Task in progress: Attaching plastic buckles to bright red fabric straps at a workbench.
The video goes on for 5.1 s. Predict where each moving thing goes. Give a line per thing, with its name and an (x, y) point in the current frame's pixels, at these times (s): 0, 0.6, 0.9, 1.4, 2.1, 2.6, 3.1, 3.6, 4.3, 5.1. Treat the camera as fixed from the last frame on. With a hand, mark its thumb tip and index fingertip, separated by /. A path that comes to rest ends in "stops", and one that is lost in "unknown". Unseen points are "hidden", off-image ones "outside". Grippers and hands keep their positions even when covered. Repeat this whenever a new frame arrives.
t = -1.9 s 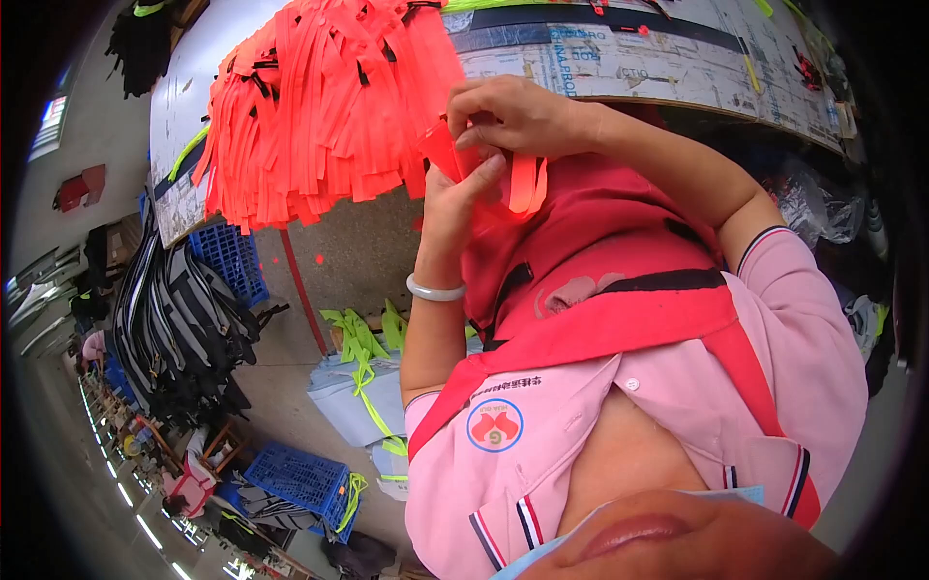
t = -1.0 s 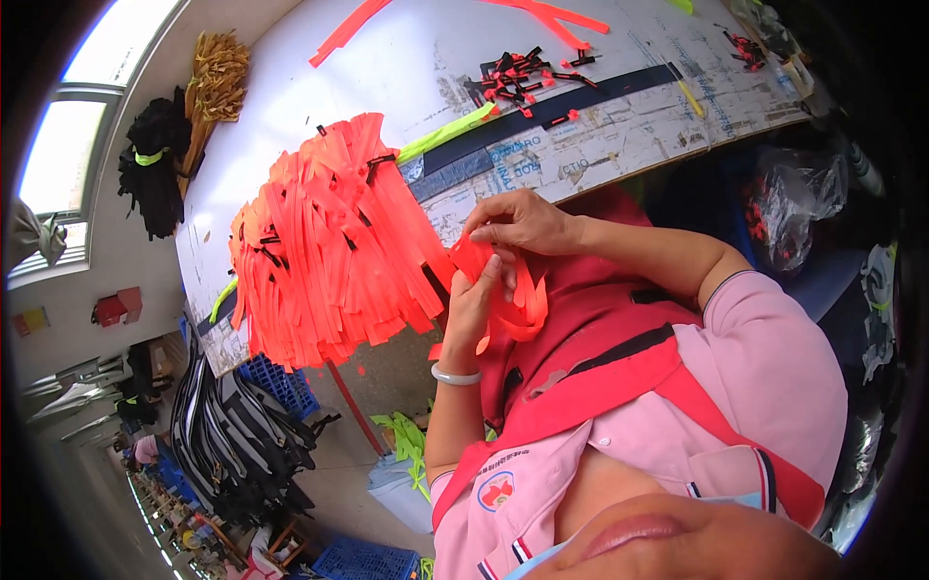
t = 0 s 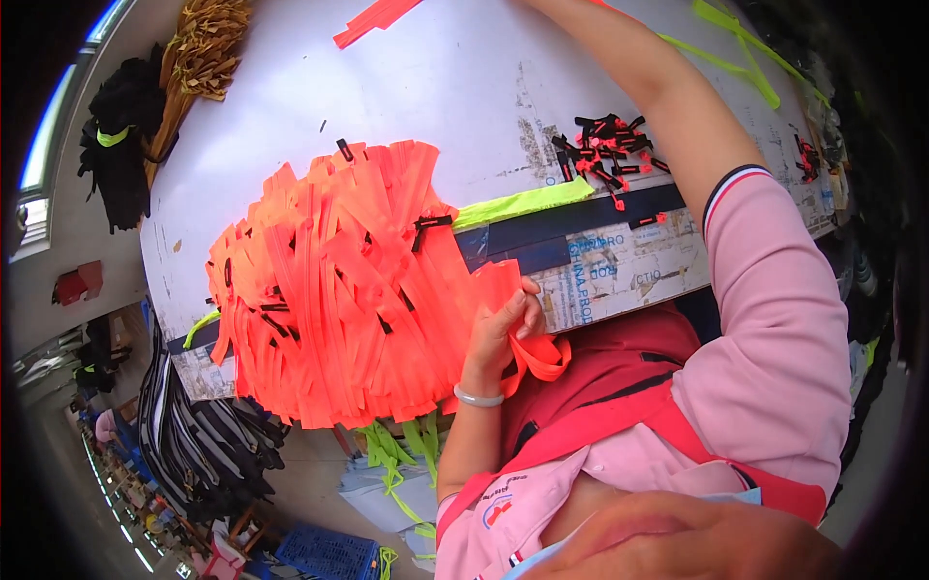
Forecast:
bundle of red fabric straps: (515, 316) (516, 316) (515, 319) (519, 315) (521, 312) (524, 307) (513, 328) (548, 370) (537, 393) (540, 399)
small bunch of red fabric straps: (689, 85) (641, 41) (659, 52) (661, 25) (585, 2) (517, 27) hidden hidden hidden hidden
left hand: (517, 292)/(534, 289) (512, 299)/(529, 295) (513, 298)/(528, 293) (521, 303)/(537, 298) (532, 302)/(546, 299) (538, 294)/(552, 290) (505, 282)/(523, 276) (524, 341)/(550, 314) (544, 372)/(545, 357) (548, 369)/(548, 350)
right hand: outside outside outside/(600, 2) outside outside outside unknown

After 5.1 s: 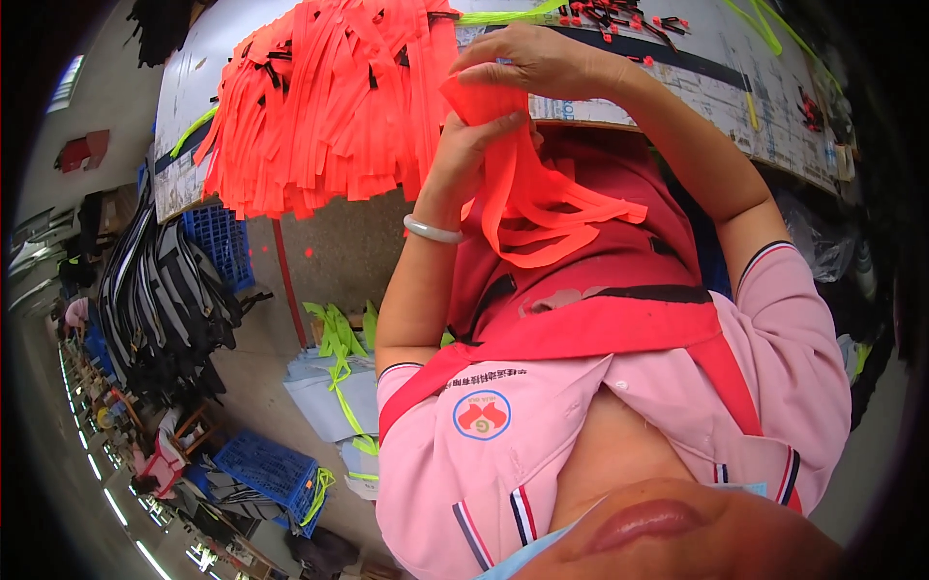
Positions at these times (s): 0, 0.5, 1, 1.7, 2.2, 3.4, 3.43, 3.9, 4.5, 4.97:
bundle of red fabric straps: (508, 159) (478, 123) (472, 184) (490, 187) (496, 184) (498, 181) (498, 181) (500, 188) stops
left hand: (519, 114)/(520, 105) (481, 38)/(480, 54) (482, 126)/(483, 136) (513, 156)/(509, 142) (522, 151)/(508, 145) (522, 176)/(513, 148) (522, 176)/(512, 148) (532, 181)/(520, 152) stops
right hand: (466, 81)/(455, 65) (471, 151)/(453, 117) (560, 186)/(545, 169) (500, 155)/(499, 144) (506, 139)/(511, 127) (504, 139)/(498, 126) (504, 138)/(499, 125) (512, 152)/(506, 138) (514, 157)/(504, 147) (507, 148)/(492, 132)

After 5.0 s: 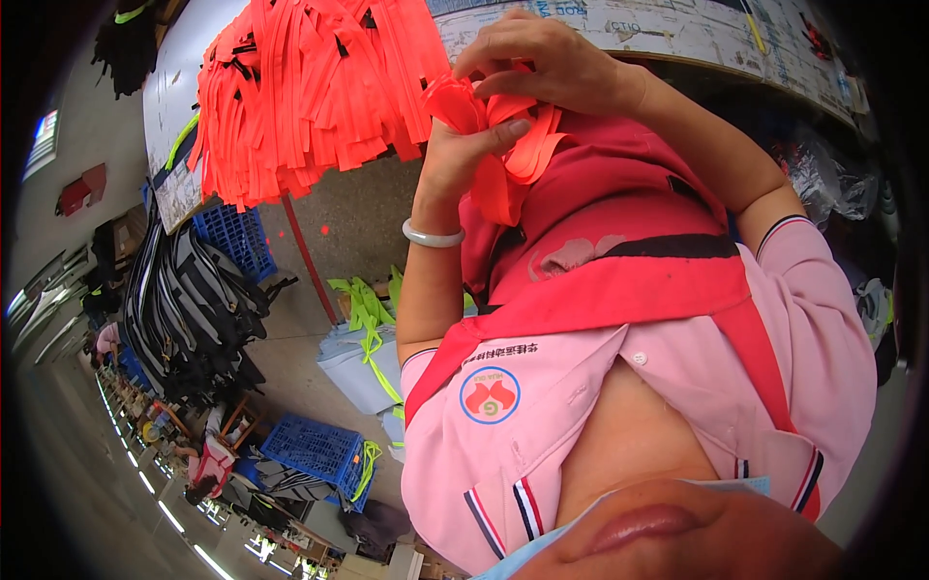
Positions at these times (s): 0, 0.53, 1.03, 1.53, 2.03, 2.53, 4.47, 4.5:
bundle of red fabric straps: (491, 133) (495, 134) (490, 142) (476, 136) (443, 118) (486, 120) (518, 135) (518, 135)
left hand: (524, 126)/(506, 92) (522, 134)/(509, 86) (507, 116)/(506, 96) (490, 103)/(488, 93) (431, 86)/(448, 79) (491, 85)/(486, 79) (535, 114)/(537, 121) (536, 114)/(538, 121)
right hand: (487, 88)/(466, 74) (487, 95)/(469, 80) (480, 62)/(471, 53) (481, 74)/(465, 57) (501, 72)/(499, 68) (500, 72)/(498, 77) outside outside

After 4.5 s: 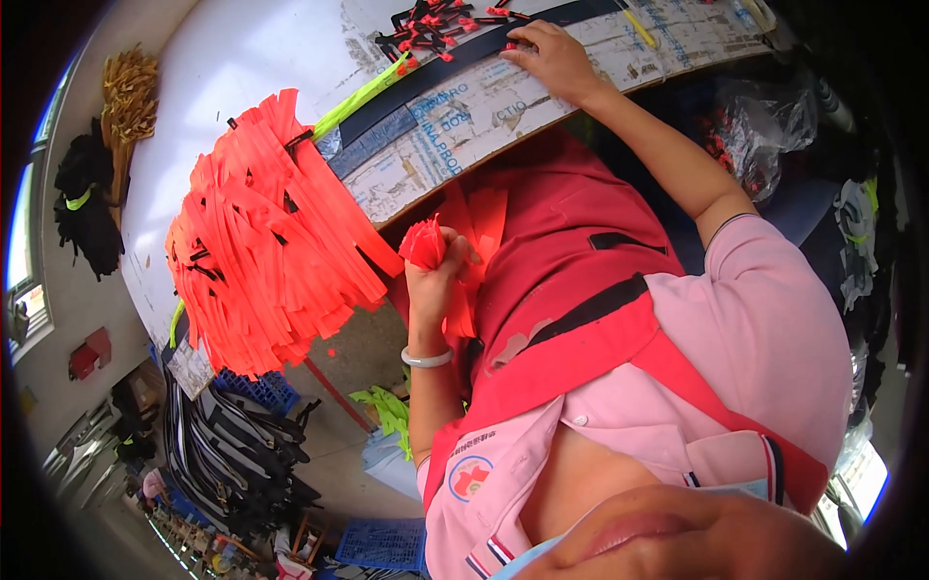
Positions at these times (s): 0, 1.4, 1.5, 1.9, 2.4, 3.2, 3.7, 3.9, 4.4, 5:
bundle of red fabric straps: (453, 268) (455, 269) (450, 271) (450, 269) (435, 259) (426, 271) (434, 267) (435, 267) (437, 272) (433, 282)
handful of black and red buckles: (464, 17) outside (473, 6) (504, 19) (448, 175) (447, 219) (449, 226) (450, 229) (457, 232) (497, 228)
red strap with black buckle: hidden hidden hidden hidden hidden hidden hidden hidden (428, 224) (450, 237)
left hand: (462, 241)/(465, 248) (466, 244)/(469, 248) (460, 245)/(464, 248) (456, 242)/(463, 238) (418, 219)/(421, 209) (415, 229)/(414, 216) (427, 230)/(421, 216) (429, 230)/(420, 215) (430, 232)/(425, 220) (422, 243)/(417, 234)
right hand: (510, 52)/(517, 37) (445, 2)/outside outside/(461, 5) outside/(486, 3) (416, 159)/(408, 178) (428, 212)/(420, 208) (430, 222)/(421, 218) (433, 221)/(422, 216) (435, 222)/(433, 217) (453, 214)/(452, 210)

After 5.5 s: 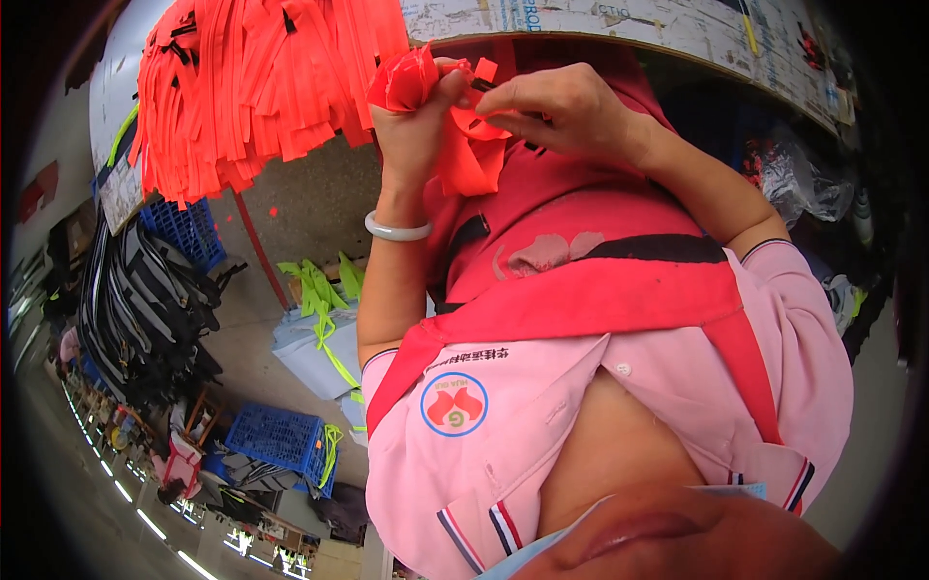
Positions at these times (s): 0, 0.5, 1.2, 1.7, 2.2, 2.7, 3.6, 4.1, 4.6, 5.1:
bundle of red fabric straps: (453, 128) (449, 129) (437, 127) (453, 124) (455, 128) (457, 128) (460, 132) (457, 133) (450, 139) (439, 141)
handful of black and red buckles: (537, 133) (532, 85) (540, 107) (519, 95) (526, 88) (513, 120) (517, 132) (517, 134) (521, 139) (521, 127)
red strap with black buckle: (482, 87) (495, 100) (494, 110) (493, 98) (491, 109) (489, 119) (491, 131) (487, 131) (476, 139) (479, 129)
left hand: (459, 76)/(456, 63) (458, 78)/(461, 67) (458, 81)/(464, 72) (467, 84)/(464, 70) (467, 98)/(464, 76) (472, 104)/(469, 88) (473, 106)/(470, 95) (476, 106)/(471, 90) (469, 98)/(463, 96) (462, 95)/(456, 88)
right hand: (502, 118)/(493, 102) (499, 51)/(486, 56) (492, 80)/(494, 82) (487, 67)/(481, 61) (478, 96)/(476, 75) (478, 102)/(478, 84) (480, 109)/(480, 93) (479, 102)/(479, 90) (479, 112)/(482, 100) (481, 91)/(484, 93)

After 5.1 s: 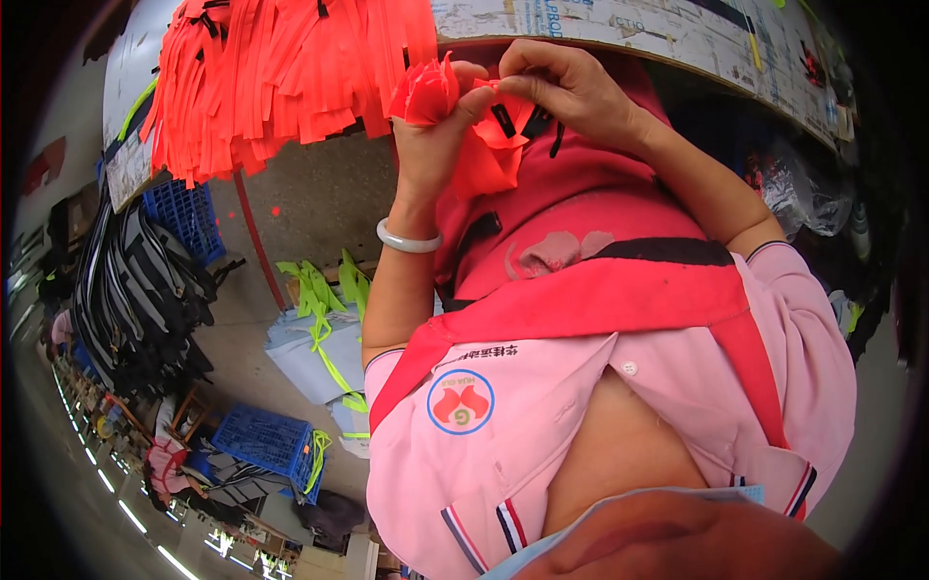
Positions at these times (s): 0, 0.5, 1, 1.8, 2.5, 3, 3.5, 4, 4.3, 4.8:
bundle of red fabric straps: (462, 130) (455, 131) (450, 130) (397, 157) (429, 130) (421, 125) (439, 125) (474, 131) stops
handful of black and red buckles: (541, 122) (527, 113) (529, 126) (495, 22) (498, 51) (500, 70) (518, 107) (533, 118) (529, 126) (541, 134)
red strap with black buckle: (502, 120) (498, 104) (484, 116) (399, 34) (403, 26) stops
left hand: (487, 88)/(481, 82) (478, 86)/(472, 77) (467, 79)/(465, 82) (343, 119)/(352, 121) (409, 84)/(408, 81) (402, 70)/(421, 61) (451, 80)/(442, 72) (470, 92)/(468, 90) (470, 94)/(464, 95) (479, 90)/(477, 89)
right hand: (506, 85)/(507, 88) (486, 71)/(488, 75) (480, 92)/(484, 85) outside (396, 51)/(374, 47) (438, 38)/(431, 39) (463, 69)/(469, 67) (479, 83)/(490, 95) (481, 91)/(491, 101) (491, 96)/(501, 98)

